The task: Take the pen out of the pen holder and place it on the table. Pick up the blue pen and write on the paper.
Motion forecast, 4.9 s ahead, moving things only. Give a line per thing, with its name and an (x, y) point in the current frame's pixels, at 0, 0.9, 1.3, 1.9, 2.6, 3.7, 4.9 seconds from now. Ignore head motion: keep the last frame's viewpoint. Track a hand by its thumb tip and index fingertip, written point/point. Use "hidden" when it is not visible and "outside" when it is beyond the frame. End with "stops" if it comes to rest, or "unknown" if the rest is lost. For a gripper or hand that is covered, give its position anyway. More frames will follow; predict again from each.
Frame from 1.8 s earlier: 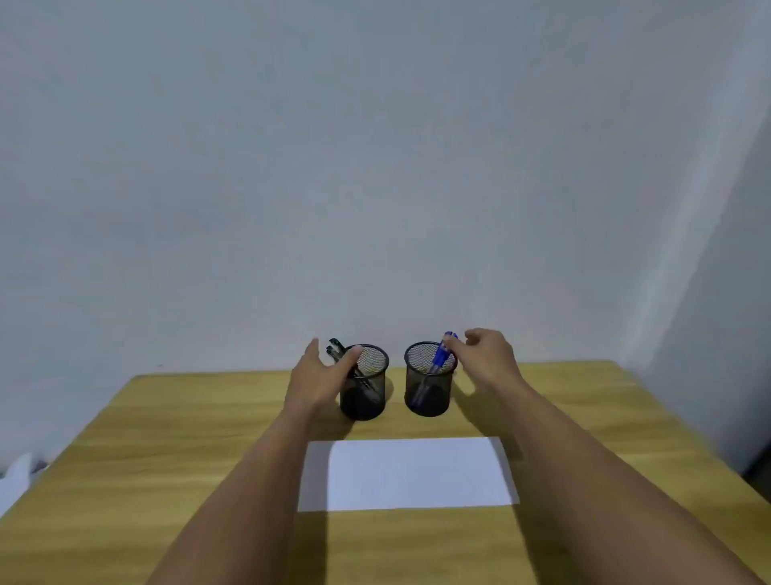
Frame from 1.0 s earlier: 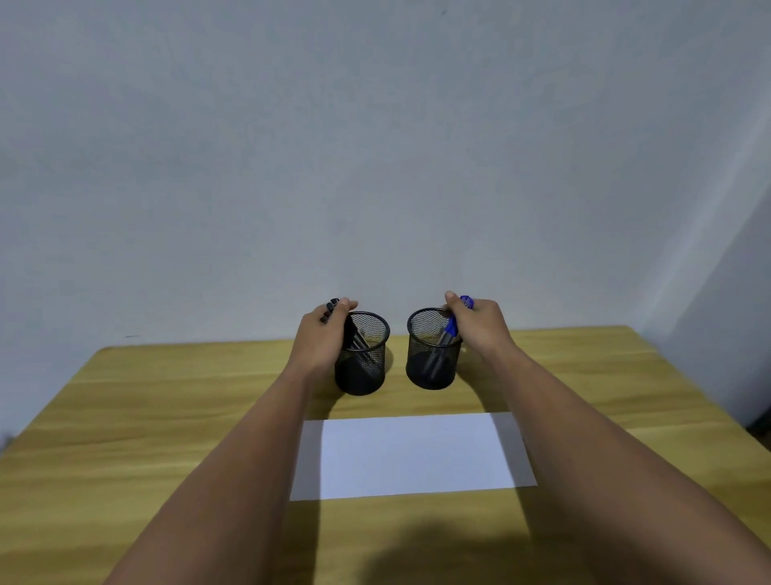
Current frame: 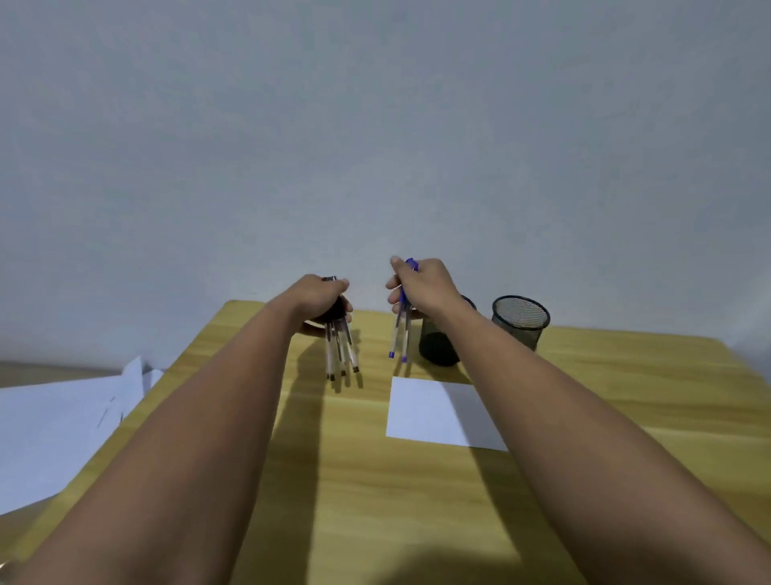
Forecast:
blue pen: (407, 316) (354, 367) (354, 367) (354, 367) (349, 375) (475, 330) (525, 371)
blue pen: (399, 314) (351, 371) stops
black pen: (349, 338) (341, 364) stops
bunch of black pens: (335, 338) (313, 381) (321, 380) stops
left hand: (344, 284)/(351, 311) (319, 343)/(313, 335) (405, 362)/(401, 346) (415, 375)/(409, 359) (339, 352)/(346, 342) (424, 318)/(424, 322) (381, 364)/(377, 362)
right hand: (399, 258)/(392, 289) (363, 340)/(374, 333) (434, 358)/(436, 362) (438, 374)/(443, 380) (356, 362)/(368, 359) (461, 303)/(460, 314) (486, 345)/(477, 346)

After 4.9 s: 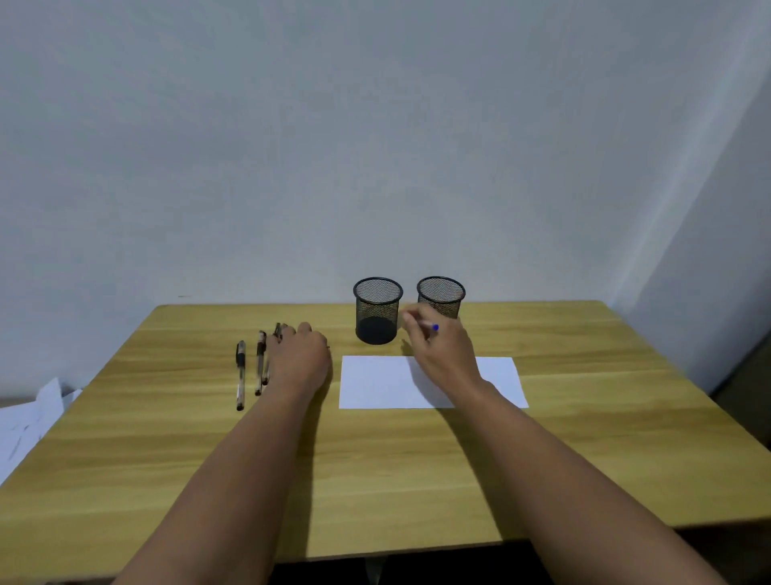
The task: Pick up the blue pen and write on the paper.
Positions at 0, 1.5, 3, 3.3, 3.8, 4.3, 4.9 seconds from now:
blue pen: (424, 323) (397, 341) (388, 348) (391, 347) (391, 349) (393, 348) (397, 347)
left hand: (318, 349)/(316, 349) (369, 387)/(361, 363) stops
right hand: (407, 317)/(401, 320) (385, 332)/(379, 346) (370, 344)/(376, 365) (374, 344)/(379, 366) (374, 346)/(380, 367) (379, 344)/(386, 366) (384, 344)/(394, 366)

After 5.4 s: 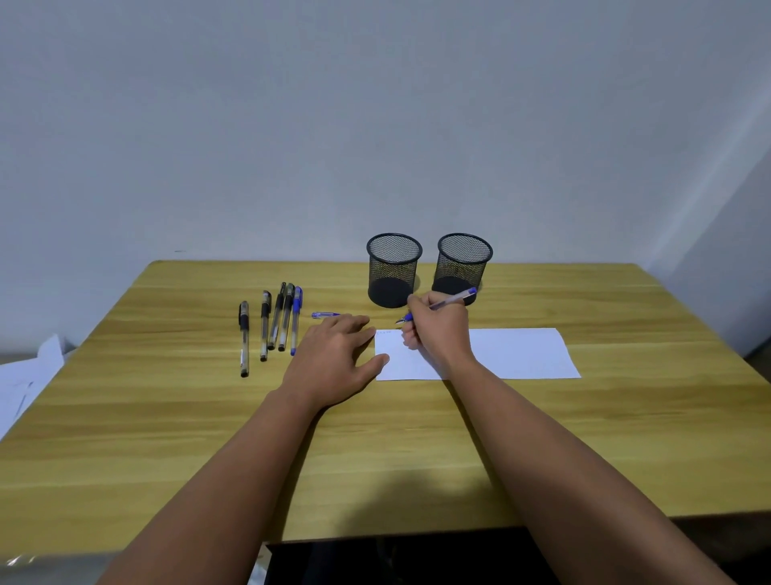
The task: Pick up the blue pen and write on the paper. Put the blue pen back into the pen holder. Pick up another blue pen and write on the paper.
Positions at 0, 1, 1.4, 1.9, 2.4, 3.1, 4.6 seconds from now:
blue pen: (438, 305) (394, 304) (399, 305) (407, 308) (433, 280) (500, 186) (464, 248)
blue pen cap: (325, 315) (342, 298) (348, 301) (360, 305) (404, 270) (507, 148) (467, 225)
left hand: (383, 356)/(373, 329) (338, 298)/(344, 294) (344, 301)/(355, 295) (359, 305)/(367, 301) (391, 266)/(398, 269) (473, 252)/(449, 210) (283, 302)/(287, 284)
right hand: (410, 301)/(415, 317) (394, 304)/(393, 306) (402, 306)/(399, 308) (409, 306)/(407, 309) (427, 282)/(425, 284) (485, 201)/(492, 200) (294, 315)/(310, 324)

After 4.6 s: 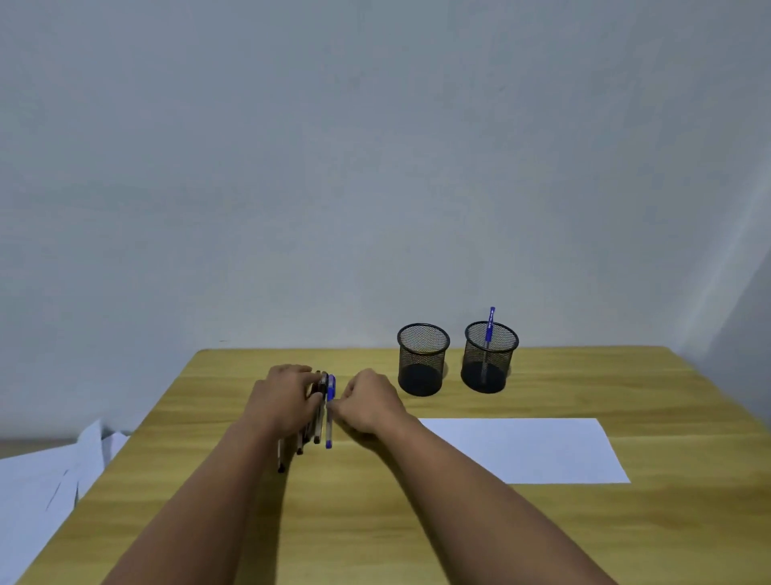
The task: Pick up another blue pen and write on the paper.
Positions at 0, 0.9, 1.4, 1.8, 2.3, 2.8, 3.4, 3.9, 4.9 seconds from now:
blue pen: (330, 411) (351, 390) (448, 336) (471, 338) (528, 364) (490, 404) (470, 409) stops
blue pen cap: (331, 382) (329, 371) (412, 357) (452, 357) (367, 412) (374, 411) (383, 409) stops
left hand: (320, 392)/(323, 373) (323, 387)/(326, 358) (412, 354)/(413, 366) (452, 350)/(447, 393) (364, 411)/(358, 415) (414, 437)/(407, 413) (422, 454)/(412, 427) stops
right hand: (330, 406)/(345, 414) (348, 394)/(364, 398) (435, 330)/(424, 343) (473, 328)/(465, 338) (499, 353)/(500, 367) (454, 391)/(456, 408) (432, 394)/(441, 421) (435, 401)/(444, 424) (434, 404)/(441, 426)

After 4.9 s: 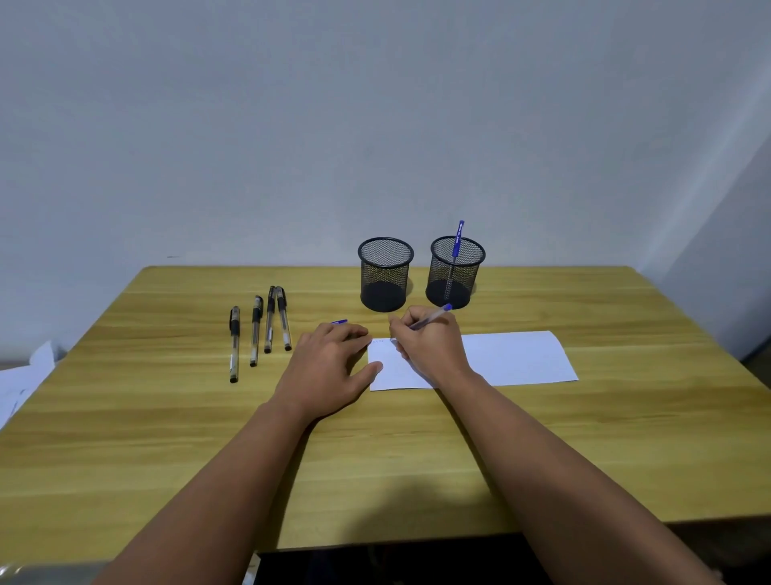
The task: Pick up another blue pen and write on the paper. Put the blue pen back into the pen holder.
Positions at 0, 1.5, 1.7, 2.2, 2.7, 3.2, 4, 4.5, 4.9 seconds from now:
blue pen: (424, 322) (429, 318) (430, 320) (460, 298) (439, 284) (419, 300) (430, 305) (462, 274) (495, 200)
blue pen cap: (339, 322) (339, 322) (339, 322) (339, 322) (335, 322) (347, 300) (393, 288) (439, 248) (502, 162)
left hand: (378, 363)/(370, 338) (377, 364)/(370, 338) (377, 365)/(370, 339) (378, 363)/(370, 337) (332, 322)/(329, 317) (340, 303)/(346, 301) (387, 283)/(395, 282) (436, 226)/(435, 211) (477, 257)/(441, 223)
right hand: (392, 317)/(399, 339) (406, 320)/(424, 340) (407, 318)/(423, 339) (419, 282)/(427, 302) (426, 277)/(422, 285) (416, 304)/(417, 300) (430, 311)/(426, 307) (455, 281)/(458, 281) (487, 206)/(492, 205)

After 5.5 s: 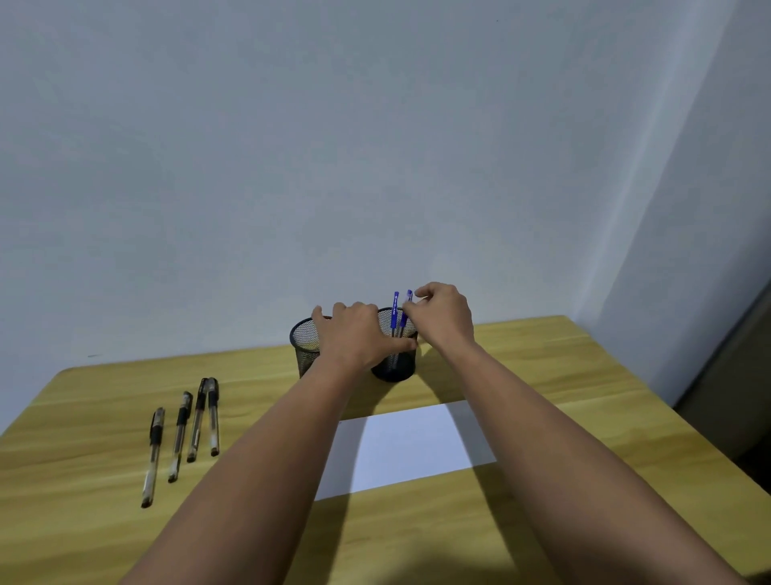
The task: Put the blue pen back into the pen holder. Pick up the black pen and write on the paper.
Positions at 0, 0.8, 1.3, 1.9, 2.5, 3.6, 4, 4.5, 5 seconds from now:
blue pen: (404, 322) (389, 332) stops
black pen: (213, 416) (213, 416) (214, 406) (331, 354) (349, 358) (403, 394) (383, 409) (381, 407) (376, 407)
black pen cap: hidden hidden (208, 390) (315, 365) (332, 370) (294, 402) (283, 412) stops
left hand: (419, 341)/(376, 330) (196, 403)/(204, 381) (196, 400)/(204, 368) (314, 373)/(304, 399) (333, 364)/(324, 397) (302, 429)/(304, 405) (318, 469)/(312, 440) (318, 466)/(313, 430) (319, 464)/(313, 427)
right hand: (408, 300)/(416, 294) (235, 404)/(240, 409) (221, 405)/(245, 401) (346, 324)/(333, 353) (363, 340)/(356, 343) (368, 378)/(370, 400) (345, 395)/(360, 422) (349, 398)/(364, 420) (341, 401)/(352, 420)

